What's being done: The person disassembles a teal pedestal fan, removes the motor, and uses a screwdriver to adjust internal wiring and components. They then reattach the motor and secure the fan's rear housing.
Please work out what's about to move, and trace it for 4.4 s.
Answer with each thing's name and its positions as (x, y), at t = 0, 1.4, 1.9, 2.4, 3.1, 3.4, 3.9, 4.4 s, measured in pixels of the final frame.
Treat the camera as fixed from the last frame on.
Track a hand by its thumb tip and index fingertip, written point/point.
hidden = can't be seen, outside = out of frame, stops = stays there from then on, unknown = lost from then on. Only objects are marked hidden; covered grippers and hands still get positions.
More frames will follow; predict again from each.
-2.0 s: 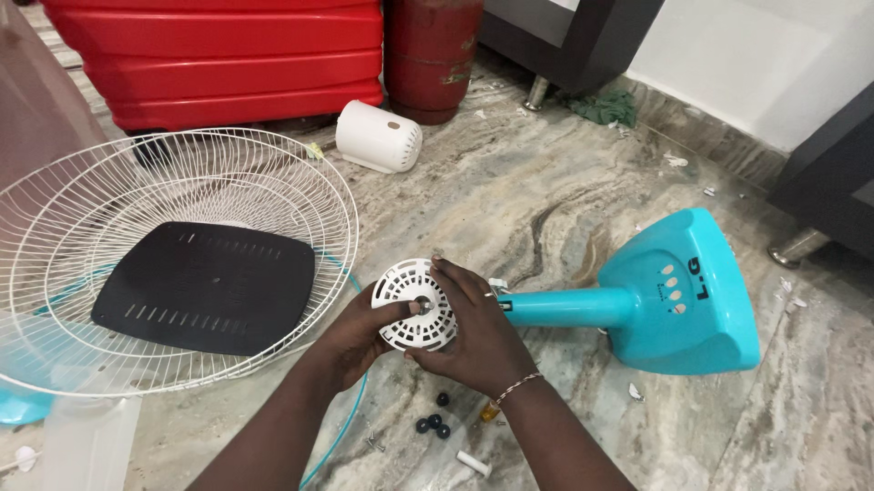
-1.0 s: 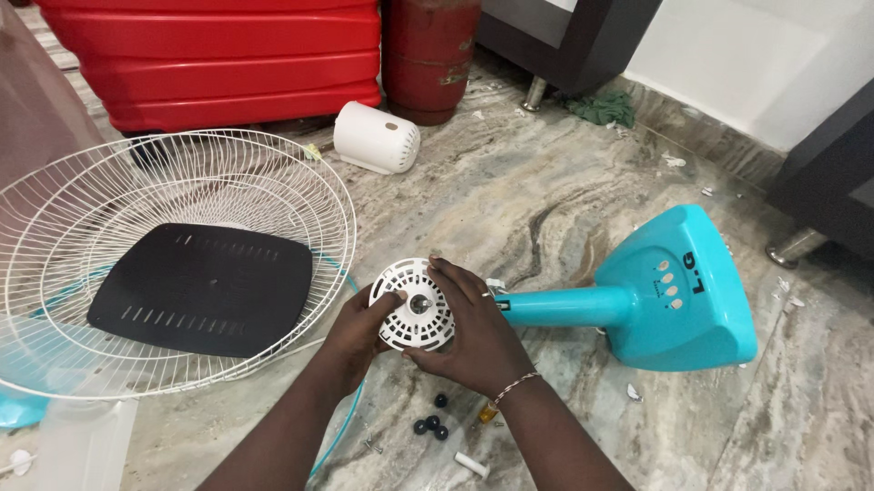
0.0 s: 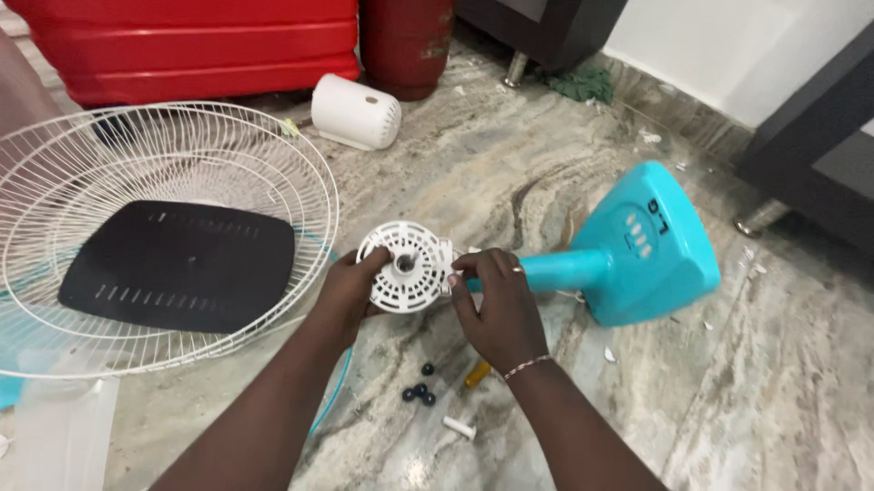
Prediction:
right hand: (451, 278)/(460, 268) (460, 315)/(461, 314) (414, 282)/(420, 281) (409, 279)/(414, 278) (419, 279)/(417, 280) (417, 268)/(426, 271) (411, 276)/(417, 280) (438, 271)/(446, 273)

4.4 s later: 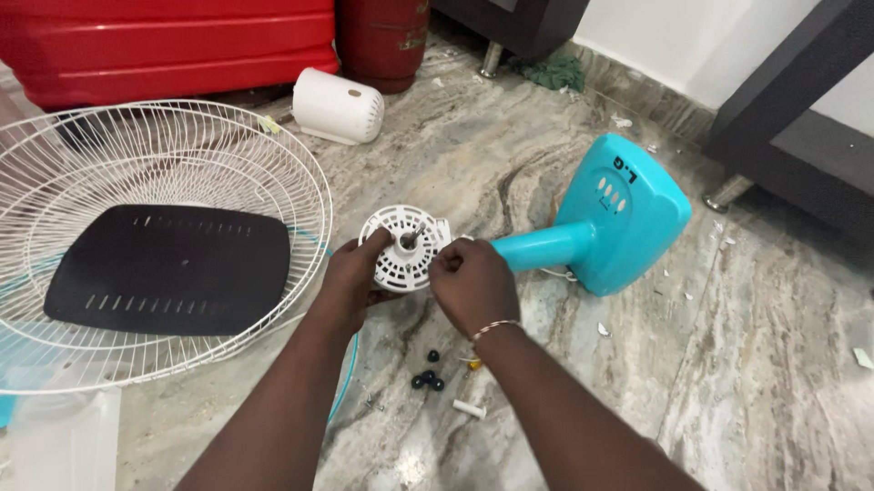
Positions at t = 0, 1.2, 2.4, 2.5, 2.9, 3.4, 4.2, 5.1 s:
teal fan stand with white motor head: (549, 247) (566, 239) (562, 243) (564, 244) (560, 243) (564, 244) stops
amber-handled screwdriver: (474, 364) (445, 219) (442, 224) (442, 225) (434, 231) (426, 223) hidden hidden
right hand: (437, 261)/(444, 263) (444, 199)/(451, 187) (430, 216)/(449, 196) (427, 215)/(439, 209) (418, 230)/(429, 225) (413, 231)/(434, 220) (412, 237)/(436, 227) (417, 238)/(442, 214)

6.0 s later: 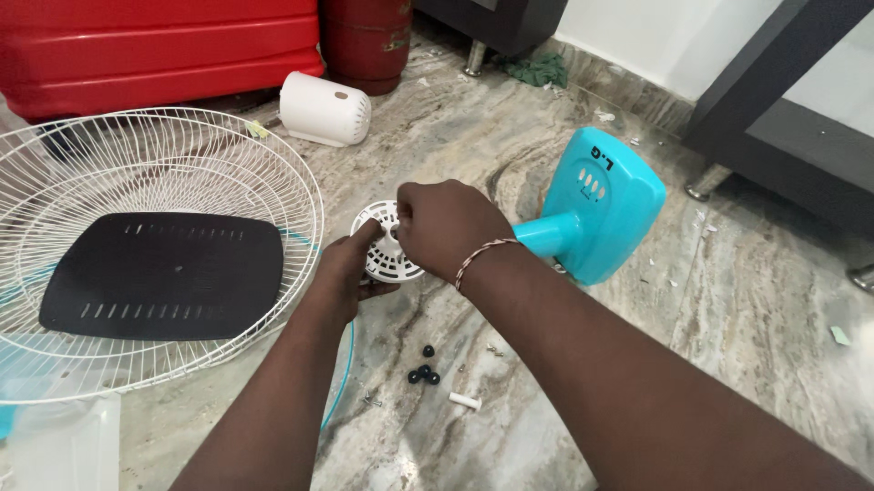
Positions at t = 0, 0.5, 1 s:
right hand: (400, 219)/(409, 215) (402, 222)/(426, 224) (404, 226)/(425, 221)

